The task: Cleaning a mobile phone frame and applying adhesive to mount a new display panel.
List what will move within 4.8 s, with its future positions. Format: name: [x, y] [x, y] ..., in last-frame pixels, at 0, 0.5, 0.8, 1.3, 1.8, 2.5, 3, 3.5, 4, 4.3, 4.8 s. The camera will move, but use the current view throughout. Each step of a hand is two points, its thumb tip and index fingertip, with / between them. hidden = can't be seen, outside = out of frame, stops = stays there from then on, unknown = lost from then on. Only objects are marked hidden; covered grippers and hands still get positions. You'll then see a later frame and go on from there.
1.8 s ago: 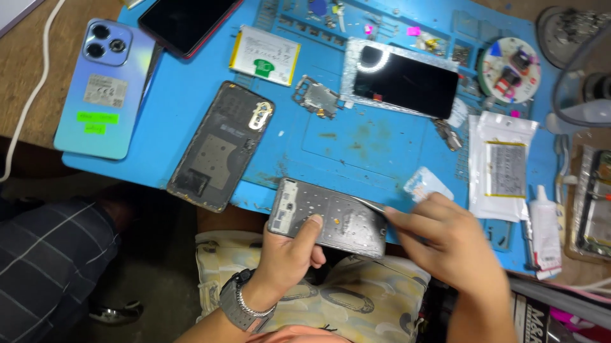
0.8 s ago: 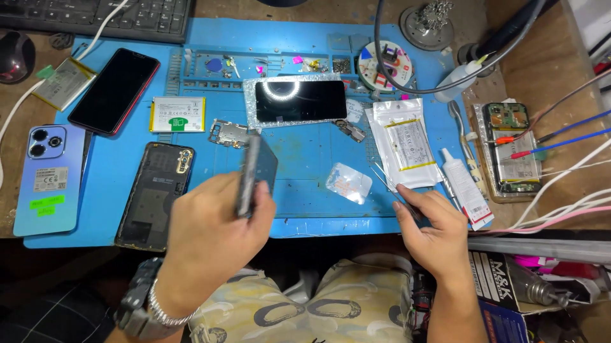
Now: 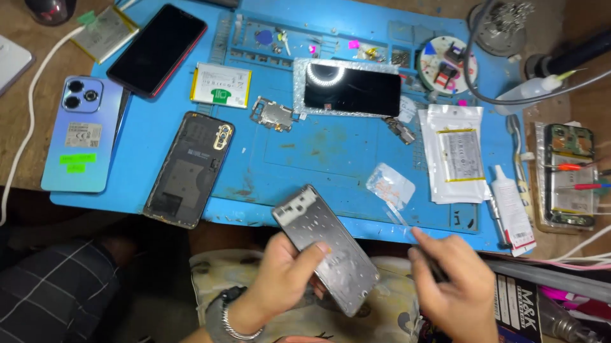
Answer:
dark phone mid-frame: [326, 250] [329, 264] [327, 265] [322, 264] [321, 265] [322, 264] [321, 264] [307, 263] stops
metal tweezers: [411, 232] [346, 228] [343, 226] [343, 223] [350, 217] [346, 212] [350, 218] [352, 202] [350, 201] [351, 202] [356, 211]
left hand: [327, 245]/[326, 262] [330, 257]/[328, 279] [330, 256]/[325, 277] [317, 244]/[328, 252] [310, 245]/[322, 238] [313, 245]/[320, 253] [312, 244]/[319, 249] [303, 245]/[300, 249] [295, 231]/[275, 258] stops
right hand: [414, 251]/[415, 231] [358, 245]/[349, 228] [359, 242]/[347, 227] [356, 241]/[345, 226] [361, 231]/[352, 222] [359, 229]/[351, 219] [365, 234]/[353, 221] [383, 209]/[358, 201] [381, 209]/[354, 201] [382, 211]/[358, 202] [385, 228]/[365, 209]

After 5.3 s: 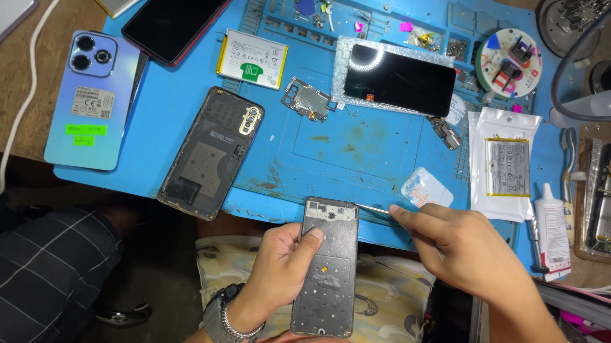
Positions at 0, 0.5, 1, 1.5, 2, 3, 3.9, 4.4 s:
dark phone mid-frame: [325, 268] [326, 267] [327, 266] [326, 267] [327, 267] [325, 262] [311, 269] [325, 266]
metal tweezers: [384, 211] [380, 208] [362, 205] [350, 201] [348, 201] [323, 177] [428, 168] hidden
left hand: [320, 231]/[297, 257] [321, 230]/[297, 256] [322, 229]/[298, 254] [322, 228]/[296, 254] [321, 228]/[297, 255] [322, 231]/[291, 255] [314, 252]/[281, 271] [321, 256]/[305, 272]
right hand: [416, 232]/[391, 210] [410, 231]/[388, 209] [394, 234]/[371, 207] [383, 232]/[358, 203] [385, 233]/[356, 205] [352, 158]/[324, 171] [446, 184]/[437, 169] [452, 269]/[452, 225]

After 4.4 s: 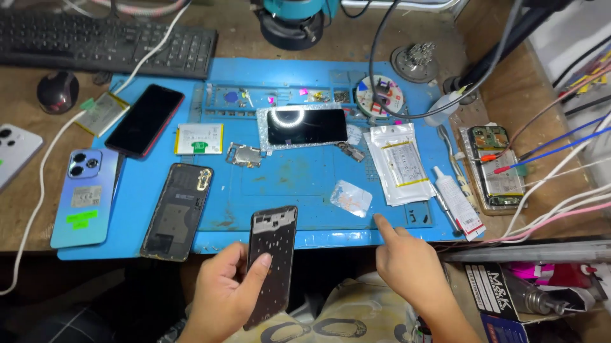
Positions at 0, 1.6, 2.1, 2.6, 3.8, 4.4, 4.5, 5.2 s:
dark phone mid-frame: [271, 265] hidden [293, 263] [276, 281] [259, 288] stops
yellow-handled brush: hidden hidden hidden hidden [285, 172] [257, 191] [267, 184] [300, 188]
right hand: [387, 248]/[378, 214] outside outside unknown

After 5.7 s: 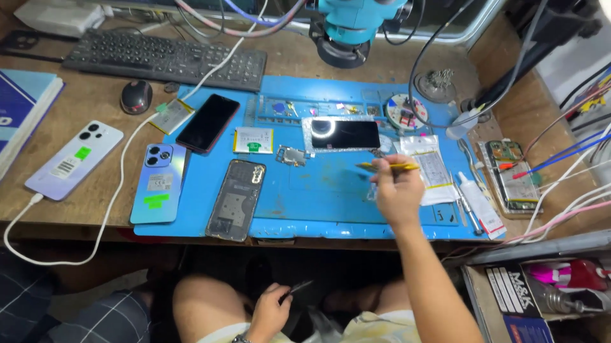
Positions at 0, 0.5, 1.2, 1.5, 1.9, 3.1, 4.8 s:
yellow-handled brush: [387, 167] [327, 207] [390, 243] [384, 248] [399, 182] [489, 264] hidden
left hand: [291, 294]/[292, 288] [289, 293]/[288, 287] [291, 295]/[292, 289] [290, 296]/[291, 290] [290, 294]/[289, 285] [292, 297]/[292, 290] outside
right hand: [376, 164]/[377, 164] [324, 203]/[321, 196] [388, 236]/[390, 226] [379, 236]/[379, 231] [385, 209]/[403, 194] [479, 258]/[477, 250] unknown

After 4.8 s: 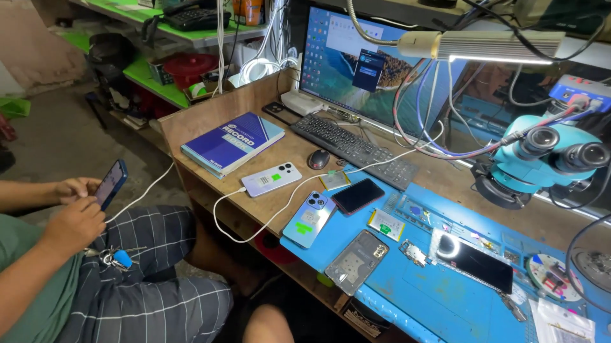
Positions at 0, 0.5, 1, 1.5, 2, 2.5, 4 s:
yellow-handled brush: hidden hidden [491, 342] outside outside outside [411, 303]
left hand: [99, 212]/[94, 225] [94, 207]/[90, 224] outside outside stops

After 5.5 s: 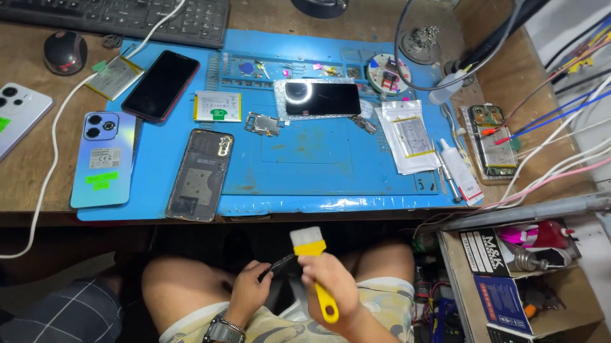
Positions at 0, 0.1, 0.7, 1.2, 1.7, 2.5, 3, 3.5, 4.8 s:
yellow-handled brush: [316, 272] [354, 252] [380, 229] [317, 276] [402, 216] [311, 183] [306, 156] [305, 140] [396, 245]
right hand: [322, 269]/[317, 270] [335, 255]/[332, 252] [372, 225]/[369, 215] [314, 284]/[312, 277] [390, 212]/[385, 209] [307, 172]/[300, 173] [307, 140]/[299, 146] [294, 132]/[286, 139] [394, 218]/[385, 229]

